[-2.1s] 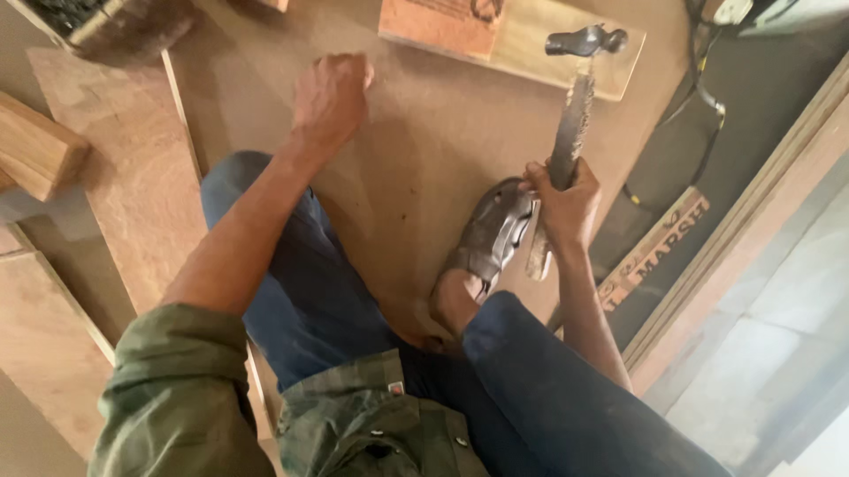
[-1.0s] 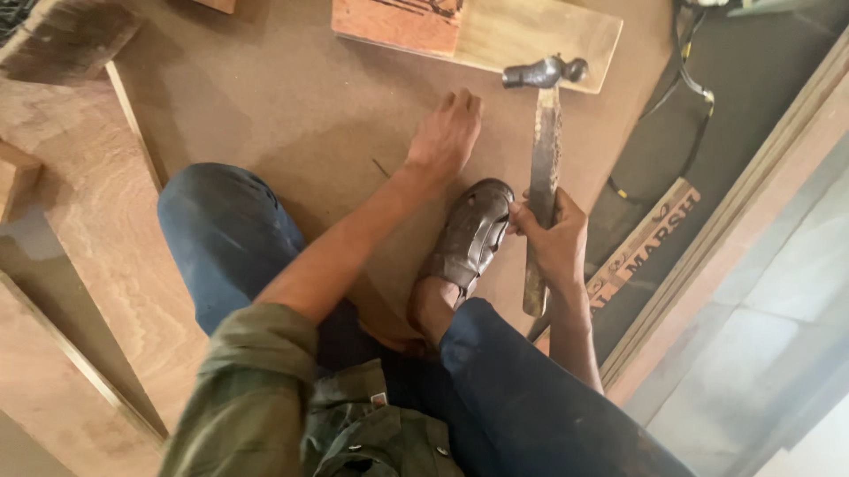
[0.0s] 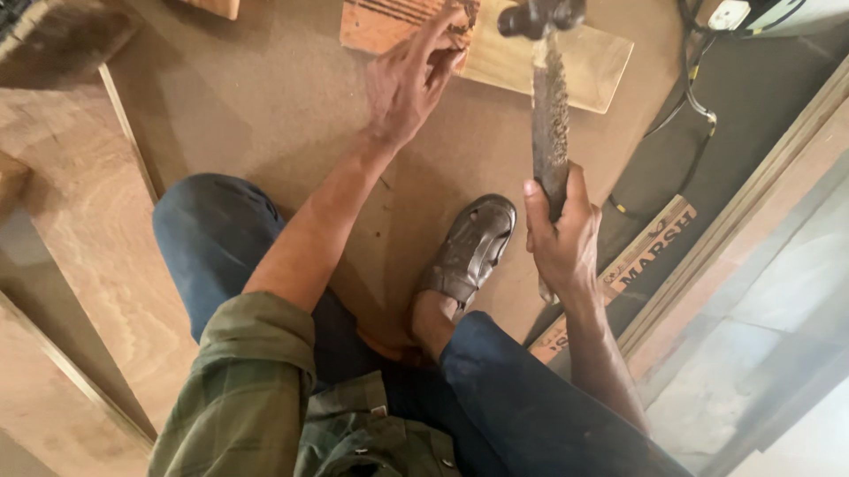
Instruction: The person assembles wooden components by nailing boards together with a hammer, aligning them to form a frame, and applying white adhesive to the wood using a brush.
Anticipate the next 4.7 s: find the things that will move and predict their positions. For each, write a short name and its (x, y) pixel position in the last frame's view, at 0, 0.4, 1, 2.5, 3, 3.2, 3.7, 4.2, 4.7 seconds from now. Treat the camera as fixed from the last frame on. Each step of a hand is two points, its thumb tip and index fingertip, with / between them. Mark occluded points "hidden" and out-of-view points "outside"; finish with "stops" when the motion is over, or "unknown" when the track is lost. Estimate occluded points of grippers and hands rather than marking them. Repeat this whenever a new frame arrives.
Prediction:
ball-peen hammer with wooden handle: (549, 133) (560, 120) (606, 135) (710, 309) (693, 295) (526, 114) (550, 109) (534, 116) (537, 126)
wooden frame of printed plywood and pale rails: (464, 37) (464, 37) (464, 37) (462, 50) (453, 52) (453, 51) (446, 50) (447, 49) (452, 6)
left hand: (463, 54)/(457, 11) (452, 49)/(439, 3) (450, 52)/(433, 14) (406, 31)/(360, 10) (407, 69)/(389, 28) (385, 63)/(391, 38) (391, 72)/(397, 57) (388, 79)/(398, 53) (388, 176)/(393, 169)
right hand: (531, 188)/(544, 184) (526, 192)/(540, 186) (545, 194)/(549, 189) (517, 214)/(537, 195) (510, 209)/(533, 188) (510, 180)/(534, 173) (539, 181)/(557, 171) (514, 159)/(543, 145) (522, 162)/(538, 161)

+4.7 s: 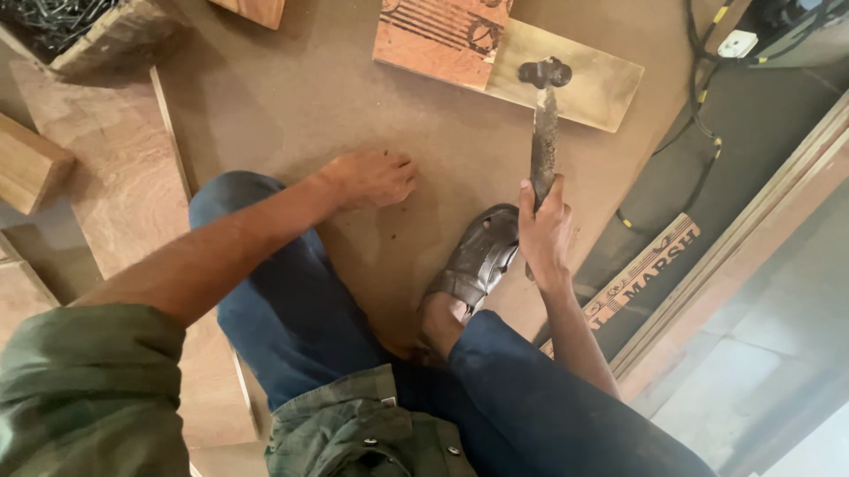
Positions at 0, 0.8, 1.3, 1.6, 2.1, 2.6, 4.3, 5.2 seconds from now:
ball-peen hammer with wooden handle: (543, 152) (582, 135) (537, 100) (663, 132) (726, 196) (752, 295) (513, 115) (519, 112)
wooden frame of printed plywood and pale rails: (464, 46) (464, 46) (464, 46) (464, 46) (466, 14) (459, 22) (422, 26) (422, 26)
left hand: (397, 189)/(402, 182) outside (443, 6)/outside (438, 8)/outside (406, 2)/outside (407, 5)/outside outside outside
right hand: (527, 185)/(542, 185) (552, 181)/(549, 180) (512, 149)/(539, 139) (577, 177)/(588, 166) (582, 190)/(595, 169) (591, 181)/(595, 158) (494, 155)/(516, 151) (494, 152)/(517, 145)

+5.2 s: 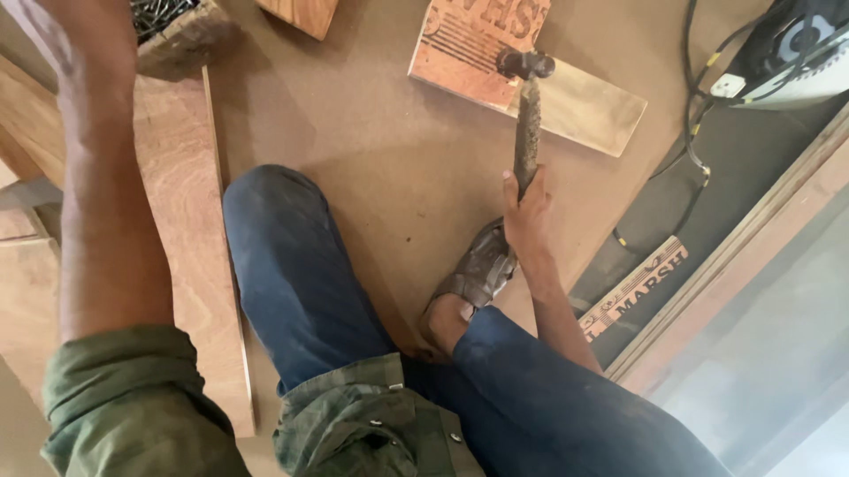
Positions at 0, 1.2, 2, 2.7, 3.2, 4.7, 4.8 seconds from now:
ball-peen hammer with wooden handle: (528, 139) (548, 155) (528, 147) (649, 279) (617, 191) (501, 141) (576, 162)
wooden frame of printed plywood and pale rails: (484, 50) (484, 50) (484, 50) (470, 61) (481, 54) (478, 61) (476, 65)
left hand: outside (460, 68)/(459, 60) (453, 76)/(454, 46) (415, 38)/(406, 38) (417, 35)/(405, 37) (421, 52)/(406, 57) (423, 48)/(410, 56)
right hand: (504, 174)/(524, 169) (532, 188)/(531, 198) (517, 203)/(530, 200) (530, 208)/(542, 201) (499, 187)/(525, 171) (501, 194)/(518, 188) (539, 214)/(552, 205)

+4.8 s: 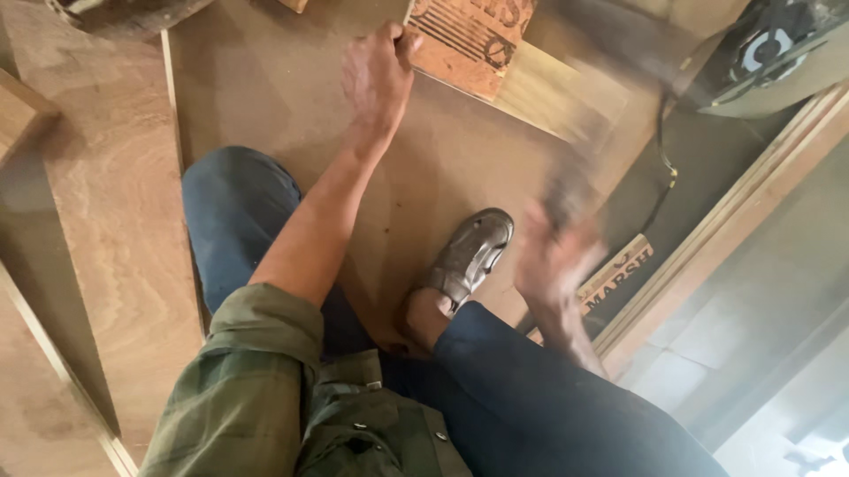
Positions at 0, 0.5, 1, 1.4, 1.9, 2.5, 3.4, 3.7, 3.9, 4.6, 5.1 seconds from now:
ball-peen hammer with wooden handle: (581, 152) (494, 146) (512, 135) (547, 274) (505, 326) stops
wooden frame of printed plywood and pale rails: (478, 48) (473, 23) (490, 7) outside (559, 23) (716, 40) (593, 20) outside stops
left hand: (420, 28)/(406, 35) (412, 21)/(400, 30) (415, 32)/(404, 37) (467, 26)/outside (512, 59)/(488, 10) (762, 208)/(799, 119) (550, 188)/(546, 119) outside outside outside (614, 89)/(563, 4)
right hand: (534, 206)/(545, 197) (486, 176)/(509, 173) (502, 172)/(522, 175) (535, 302)/(556, 302) (556, 264)/(600, 261) (592, 253)/(593, 196) (562, 164)/(572, 135) (629, 131)/(638, 116) (560, 155)/(557, 149) (542, 176)/(539, 167) (568, 193)/(570, 181)

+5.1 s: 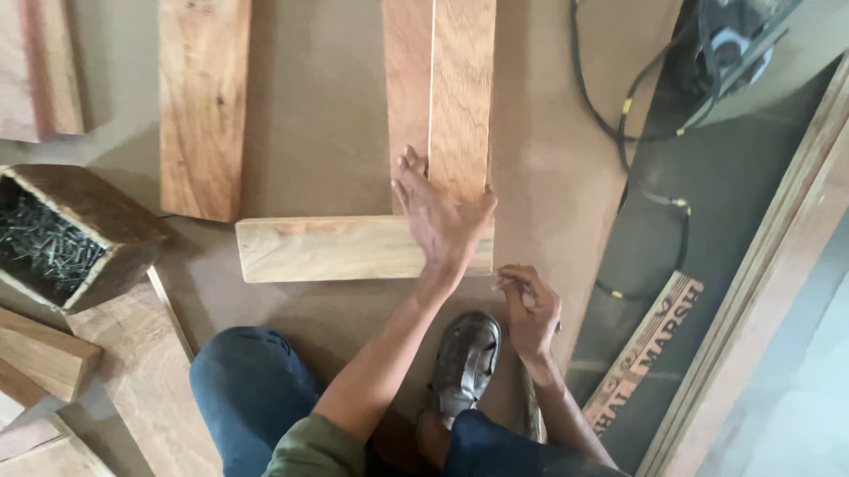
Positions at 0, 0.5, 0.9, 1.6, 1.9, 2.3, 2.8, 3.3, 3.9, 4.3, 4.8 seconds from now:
wooden frame of printed plywood and pale rails: (414, 119) (414, 119) (440, 152) (433, 164) (437, 118) (440, 116) (437, 170) (386, 130) (387, 99) (373, 105) (363, 111)
narrow reddish plywood strip: (462, 93) (485, 134) (491, 136) (482, 149) (484, 113) (484, 111) (495, 139) (465, 146) (492, 127) (505, 132) (453, 133)
thick brown wooden plank with dark knot: (203, 106) (203, 106) (203, 106) (203, 106) (203, 106) (203, 106) (203, 106) (203, 106) (137, 202) outside outside
left hand: (491, 189)/(407, 151) (459, 157)/(402, 123) (445, 312)/(429, 228) (429, 305)/(432, 236) (428, 303)/(439, 233) (431, 297)/(441, 233) (375, 347)/(412, 302) (135, 257)/(49, 193) (184, 238)/(101, 215) (107, 406)/(3, 392) (59, 332)/outside
right hand: (506, 281)/(501, 271) (531, 258)/(526, 248) (494, 229)/(510, 210) (491, 227)/(499, 224) (492, 224)/(501, 219) (508, 185)/(529, 172) (492, 180)/(484, 160) (409, 195)/(400, 183) (422, 171)/(416, 162) (398, 179)/(394, 167) (352, 185)/(352, 174)

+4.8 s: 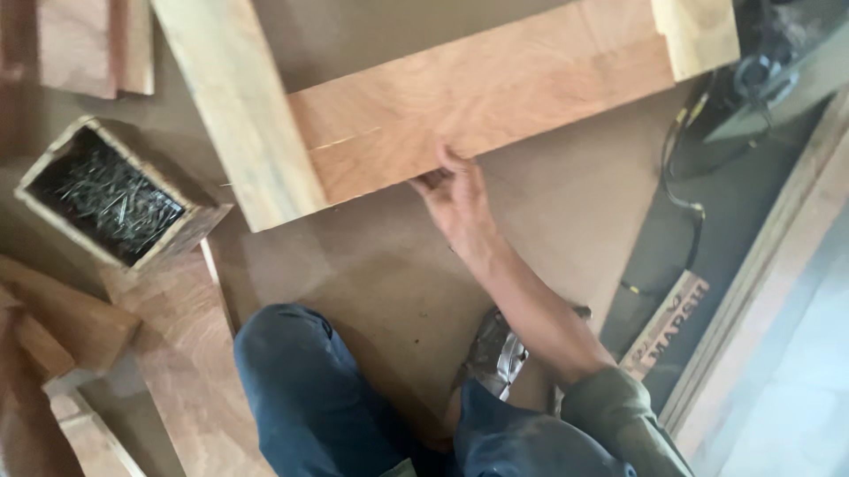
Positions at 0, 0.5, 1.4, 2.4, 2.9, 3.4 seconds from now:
wooden frame of printed plywood and pale rails: (464, 73) (467, 64) (496, 63) (463, 69) (525, 60) (448, 72)
narrow reddish plywood strip: (491, 119) (453, 115) (453, 115) (436, 117) (500, 75) (428, 105)
left hand: (144, 265)/(47, 235) (237, 246)/(154, 205) (411, 184)/(382, 70) (272, 78)/(189, 48) unknown
right hand: (444, 144)/(434, 136) (474, 195)/(471, 202) (770, 91)/(776, 85) (640, 161)/(688, 120) (621, 169)/(666, 135) (619, 183)/(658, 150)

